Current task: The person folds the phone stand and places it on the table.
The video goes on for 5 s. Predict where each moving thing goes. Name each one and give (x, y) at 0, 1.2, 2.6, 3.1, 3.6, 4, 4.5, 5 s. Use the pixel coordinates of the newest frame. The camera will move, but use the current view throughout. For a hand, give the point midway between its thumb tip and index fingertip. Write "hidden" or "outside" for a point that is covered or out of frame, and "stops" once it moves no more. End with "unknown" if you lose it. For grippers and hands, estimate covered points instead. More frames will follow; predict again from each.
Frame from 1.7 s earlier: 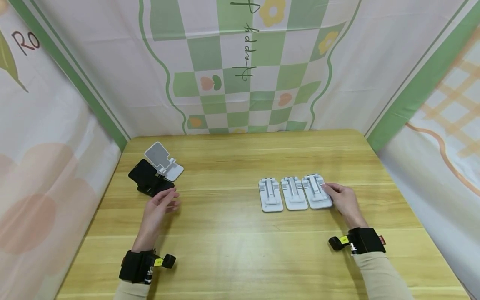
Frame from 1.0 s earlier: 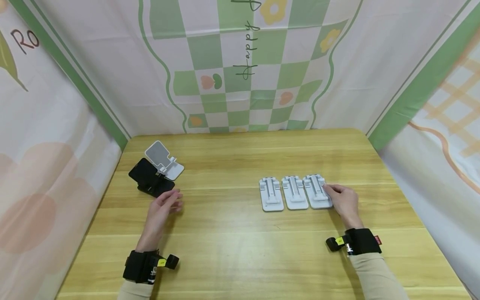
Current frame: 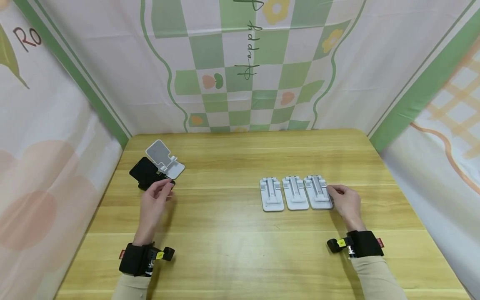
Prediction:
black folding phone stand: (151, 176) (151, 176) (151, 180) (148, 172) (161, 169) (180, 171) (204, 176) (223, 182)
left hand: (177, 183) (140, 169) (147, 176) (144, 171) (156, 166) (176, 166) (202, 169) (224, 173)
right hand: (338, 187) (339, 179) (336, 182) (329, 180) (314, 178) (298, 178) (279, 180) (262, 180)

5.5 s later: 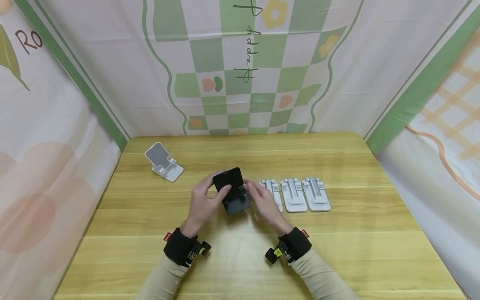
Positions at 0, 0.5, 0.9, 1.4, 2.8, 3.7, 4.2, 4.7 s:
black folding phone stand: (232, 191) (236, 195) (234, 196) (233, 196) (232, 197) (231, 198) stops
right hand: (254, 182) (251, 188) (251, 190) (251, 192) (249, 195) (248, 196) (245, 197) (244, 198)

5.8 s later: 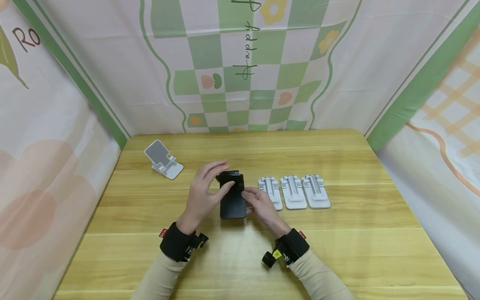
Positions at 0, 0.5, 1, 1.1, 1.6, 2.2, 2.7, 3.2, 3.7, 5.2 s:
left hand: (239, 175) (242, 179) (240, 180) (239, 181) (239, 182) (243, 187) (244, 195) (245, 197) (248, 198) (232, 177)
right hand: (248, 192) (249, 193) (247, 192) (247, 192) (247, 191) (251, 188) (253, 187) (254, 187) stops

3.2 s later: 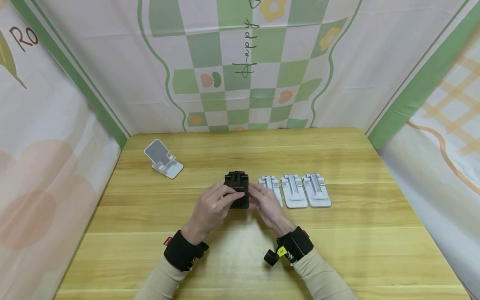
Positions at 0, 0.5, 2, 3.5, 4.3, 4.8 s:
left hand: (245, 196) (248, 198) (232, 177) (237, 186) stops

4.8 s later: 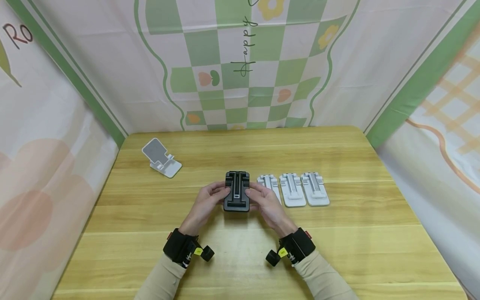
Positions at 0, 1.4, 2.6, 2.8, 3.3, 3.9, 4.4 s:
black folding phone stand: (237, 191) (286, 184) (341, 187) (341, 187) stops
left hand: (236, 186) (212, 177) (151, 166) (150, 164) (149, 159) (151, 155) (154, 152)
right hand: (253, 188) (304, 179) (359, 182) (359, 182) (360, 183) (359, 186) (361, 188)

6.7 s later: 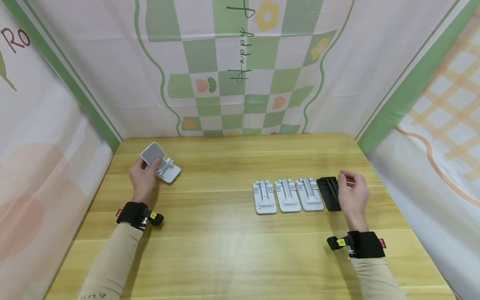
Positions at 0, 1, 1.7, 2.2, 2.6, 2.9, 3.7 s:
white phone stand with gray pad: (161, 163) (194, 165) (217, 175) (231, 181) (235, 186) stops
left hand: (161, 156) (198, 158) (222, 167) (237, 172) (242, 176) stops
right hand: (351, 174) (300, 174) (277, 175) (260, 178) (255, 180) (252, 184) (248, 188)

